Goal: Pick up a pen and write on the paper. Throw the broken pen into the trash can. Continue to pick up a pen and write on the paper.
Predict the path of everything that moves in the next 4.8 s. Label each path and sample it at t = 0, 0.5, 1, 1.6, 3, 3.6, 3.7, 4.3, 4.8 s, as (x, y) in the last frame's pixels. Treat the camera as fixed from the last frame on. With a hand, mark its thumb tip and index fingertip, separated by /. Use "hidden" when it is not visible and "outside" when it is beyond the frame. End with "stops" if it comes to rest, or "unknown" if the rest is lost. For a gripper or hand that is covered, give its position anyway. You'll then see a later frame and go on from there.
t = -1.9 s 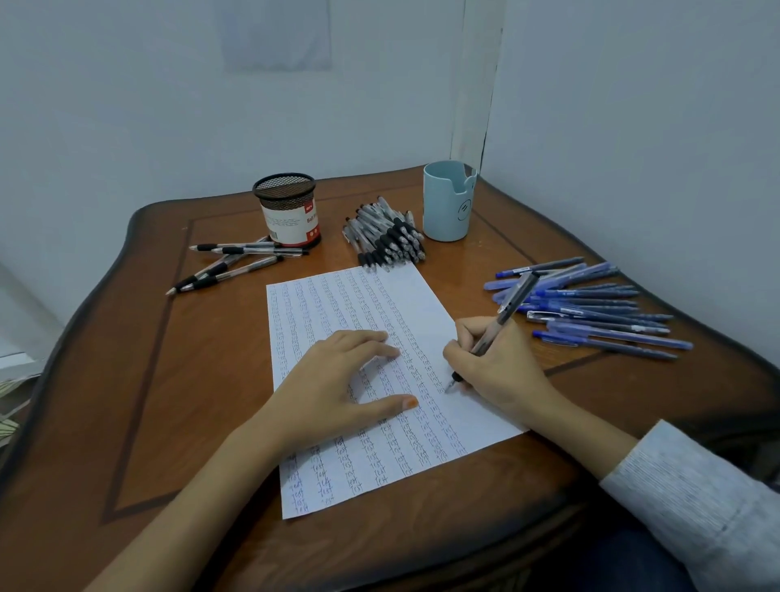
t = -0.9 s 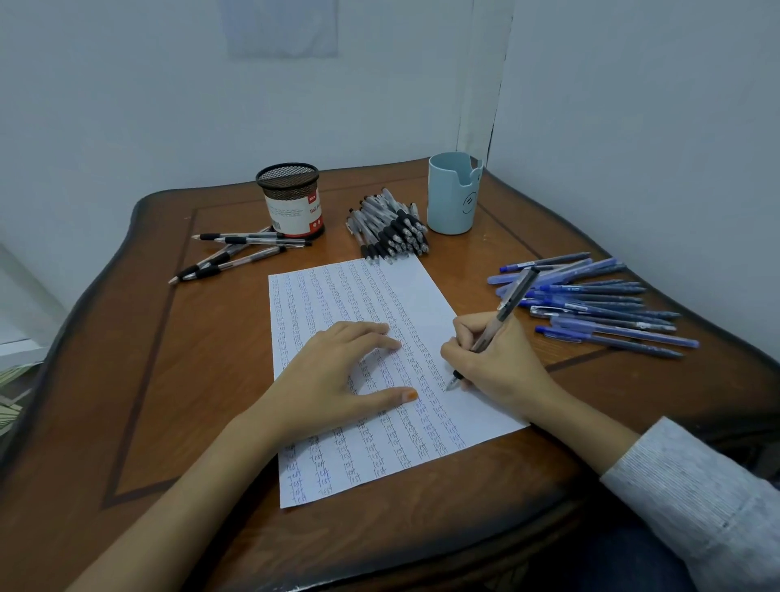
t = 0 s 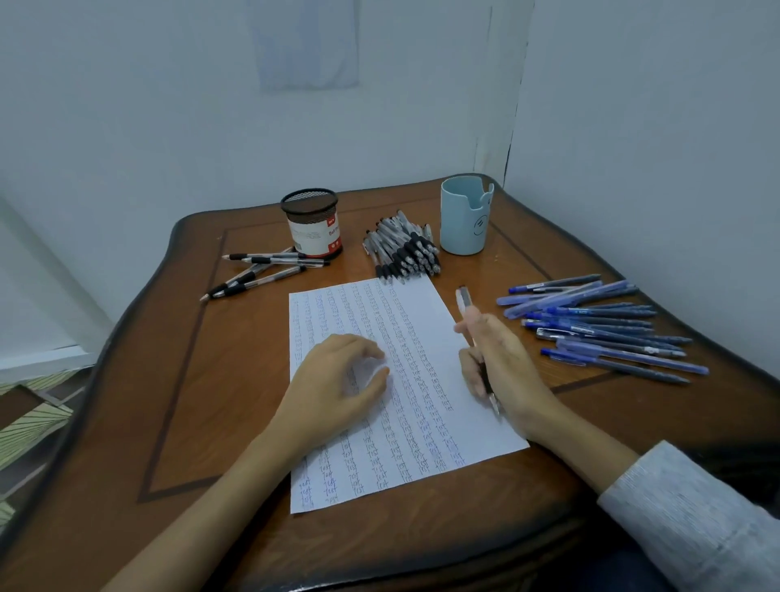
clear pen with black grip: (479, 354) (473, 370) (419, 310) hidden (354, 262) stops
clear pen with black grip: (285, 260) (285, 260) (285, 260) (285, 260) (398, 253) (482, 340) (475, 346) (506, 343) (494, 350)
left hand: (388, 370)/(387, 358) (382, 366)/(385, 360) (324, 319)/(326, 306) (333, 328)/(321, 306) (330, 330)/(328, 319) (341, 333)/(333, 333) (365, 344)/(358, 324) (431, 403)/(419, 369) (431, 406)/(419, 369)
right hand: (462, 313)/(451, 339) (449, 331)/(431, 330) (417, 325)/(408, 312) (370, 260)/(373, 264) (408, 190)/(406, 196) (445, 286)/(420, 295) (460, 301)/(419, 315) (440, 347)/(465, 374) (449, 365)/(474, 384)

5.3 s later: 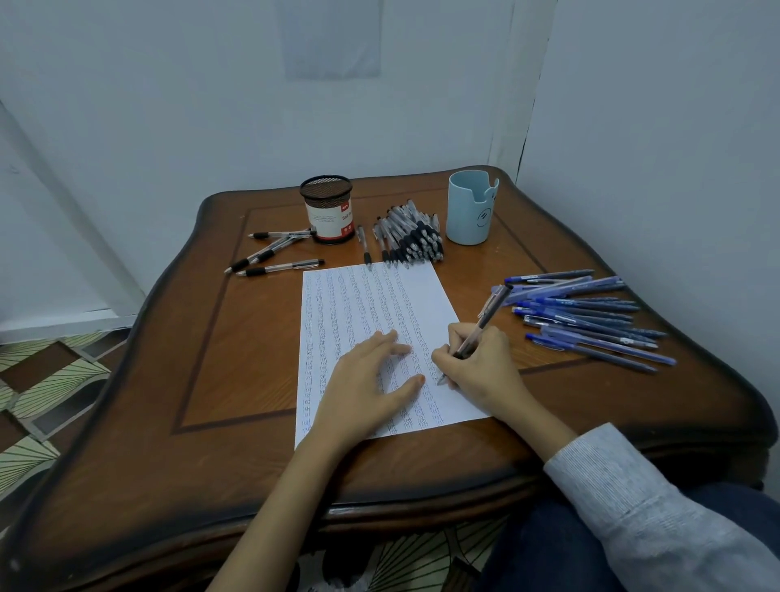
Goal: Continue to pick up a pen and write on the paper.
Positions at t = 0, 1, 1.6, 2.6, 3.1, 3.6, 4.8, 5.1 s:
clear pen with black grip: (477, 332) (477, 331) (471, 334) (398, 277) (366, 237) hidden (372, 246) (372, 246)
clear pen with black grip: (280, 267) (280, 267) (280, 267) (280, 267) (280, 267) (284, 268) (422, 309) (450, 335)
left hand: (422, 376)/(412, 344) (421, 374)/(412, 343) (393, 360)/(396, 344) (320, 311)/(319, 292) (324, 317)/(319, 298) (331, 317)/(322, 297) (341, 331)/(331, 315) (351, 327)/(326, 322)
right hand: (441, 350)/(458, 361) (441, 347)/(457, 361) (452, 310)/(445, 297) (399, 294)/(400, 283) (371, 254)/(379, 254) (316, 257)/(315, 247) (417, 255)/(403, 255) (422, 299)/(404, 292)

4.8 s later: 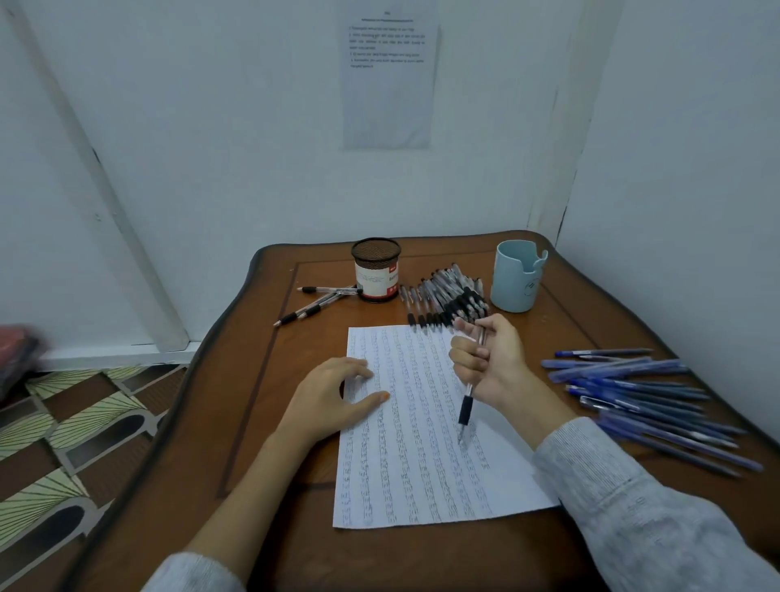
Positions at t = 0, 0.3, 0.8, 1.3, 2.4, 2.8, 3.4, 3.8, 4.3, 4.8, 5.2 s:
clear pen with black grip: (472, 381) (503, 412) (545, 404) (545, 423) (542, 426) (546, 422) (544, 422) (527, 423) (496, 406) (437, 317) (424, 307)
left hand: (388, 397)/(377, 378) (400, 395)/(372, 385) (467, 456)/(455, 420) (469, 462)/(456, 419) (470, 462)/(455, 422) (470, 463)/(454, 420) (468, 461)/(456, 422) (418, 417)/(425, 403) (383, 389)/(386, 371) (378, 389)/(363, 365) (379, 387)/(365, 363)
right hand: (469, 325)/(456, 326) (474, 371)/(454, 361) (504, 377)/(509, 405) (500, 426)/(523, 454) (496, 432)/(518, 456) (498, 431)/(517, 454) (538, 383)/(508, 388) (536, 386)/(500, 389) (487, 413)/(474, 389) (434, 321)/(442, 320) (422, 304)/(419, 311)

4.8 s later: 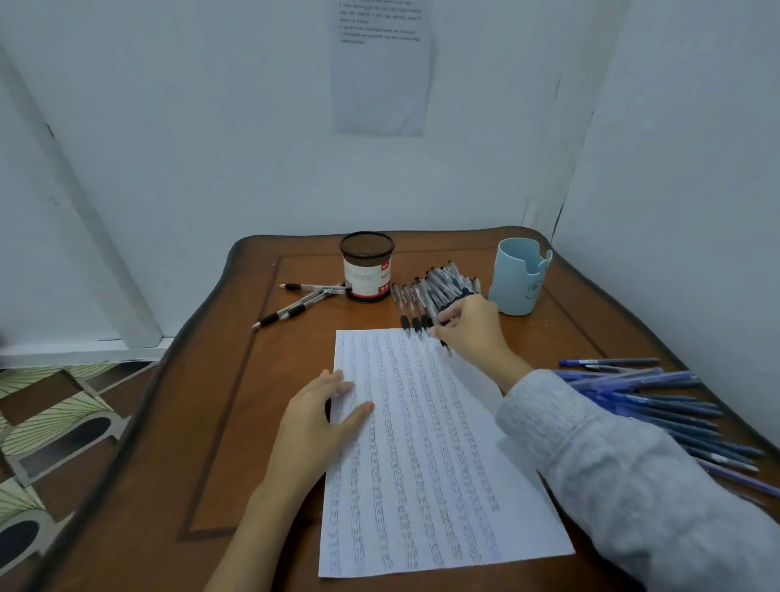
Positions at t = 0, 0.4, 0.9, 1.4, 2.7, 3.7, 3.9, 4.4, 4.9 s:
clear pen with black grip: (435, 322) (421, 310) hidden hidden hidden hidden hidden hidden hidden
clear pen with black grip: (316, 287) (316, 287) (316, 287) (327, 291) (524, 437) (560, 459) (560, 459) (558, 460) (564, 461)
left hand: (370, 403)/(353, 375) (371, 402)/(355, 373) (372, 400)/(356, 374) (370, 401)/(357, 377) (392, 426)/(375, 437) (482, 502)/(465, 451) stops
right hand: (431, 327)/(440, 325) (418, 306)/(413, 314) (344, 292)/(341, 277) (347, 287)/(351, 289) (495, 366)/(460, 382) (513, 458)/(543, 491) (510, 457)/(534, 488) (509, 461)/(531, 488) (513, 460)/(540, 491)

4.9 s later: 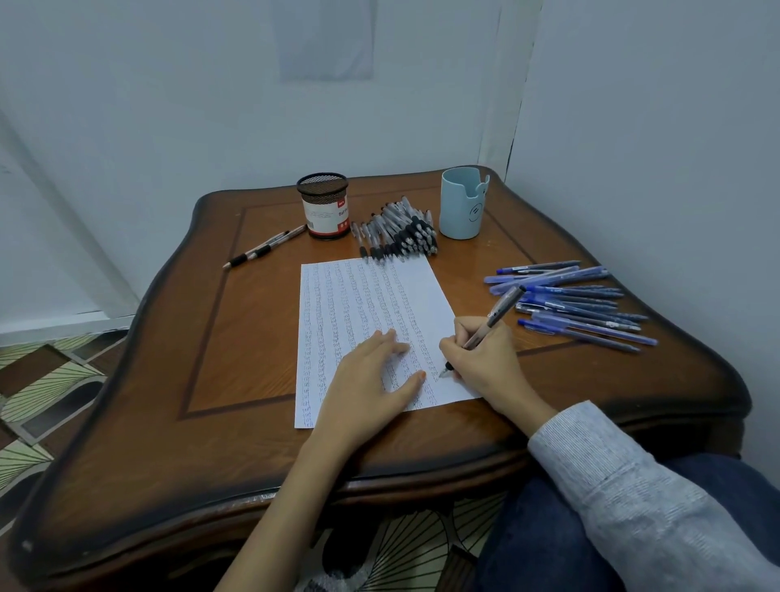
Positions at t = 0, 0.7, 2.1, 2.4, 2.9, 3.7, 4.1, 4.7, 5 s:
clear pen with black grip: (483, 330) (494, 323) (459, 336) (449, 331) (405, 298) (357, 236) hidden hidden hidden
left hand: (423, 371)/(409, 340) (423, 370)/(410, 341) (380, 348)/(389, 339) (377, 345)/(387, 335) (318, 304)/(319, 290) (324, 301)/(317, 286) stops
right hand: (448, 340)/(465, 355) (450, 325)/(467, 345) (453, 309)/(448, 310) (445, 320)/(440, 303) (400, 296)/(399, 286) (349, 229)/(348, 233) (300, 234)/(283, 223) (288, 241)/(286, 235) (300, 245)/(298, 240)

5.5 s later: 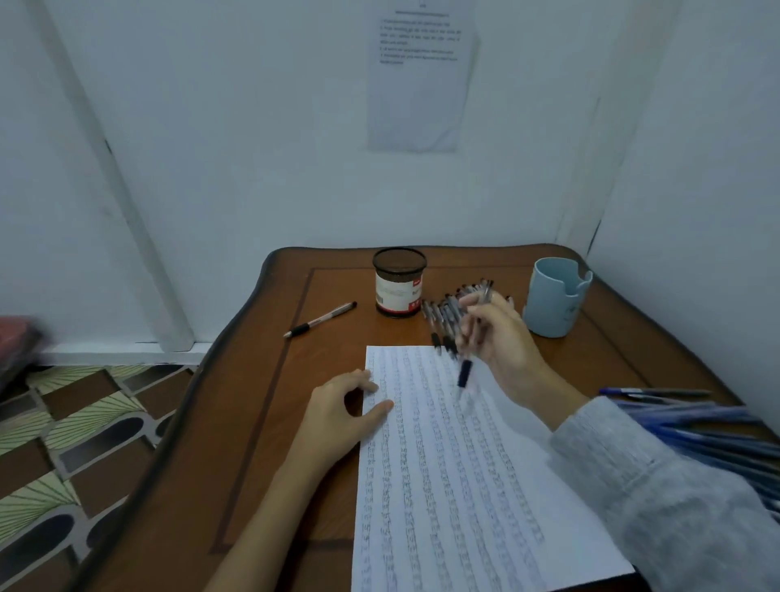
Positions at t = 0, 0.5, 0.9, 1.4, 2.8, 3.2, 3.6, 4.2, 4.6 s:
clear pen with black grip: (472, 342) (557, 458) (589, 451) (624, 499) (607, 500) (616, 499) (608, 496) (593, 501) (588, 504)
left hand: (392, 404)/(381, 387) (392, 410)/(388, 409) (425, 430)/(392, 419) (517, 527)/(499, 476) (521, 533)/(498, 479) (518, 532)/(494, 476) (518, 531)/(494, 475) (495, 518)/(491, 489) (480, 513)/(488, 497)
right hand: (470, 310)/(460, 305) (543, 370)/(521, 389) (577, 407)/(516, 440) (537, 476)/(568, 509) (545, 501)/(572, 532) (550, 497)/(579, 531) (547, 502)/(578, 532) (571, 459)/(550, 447) (584, 459)/(554, 470)

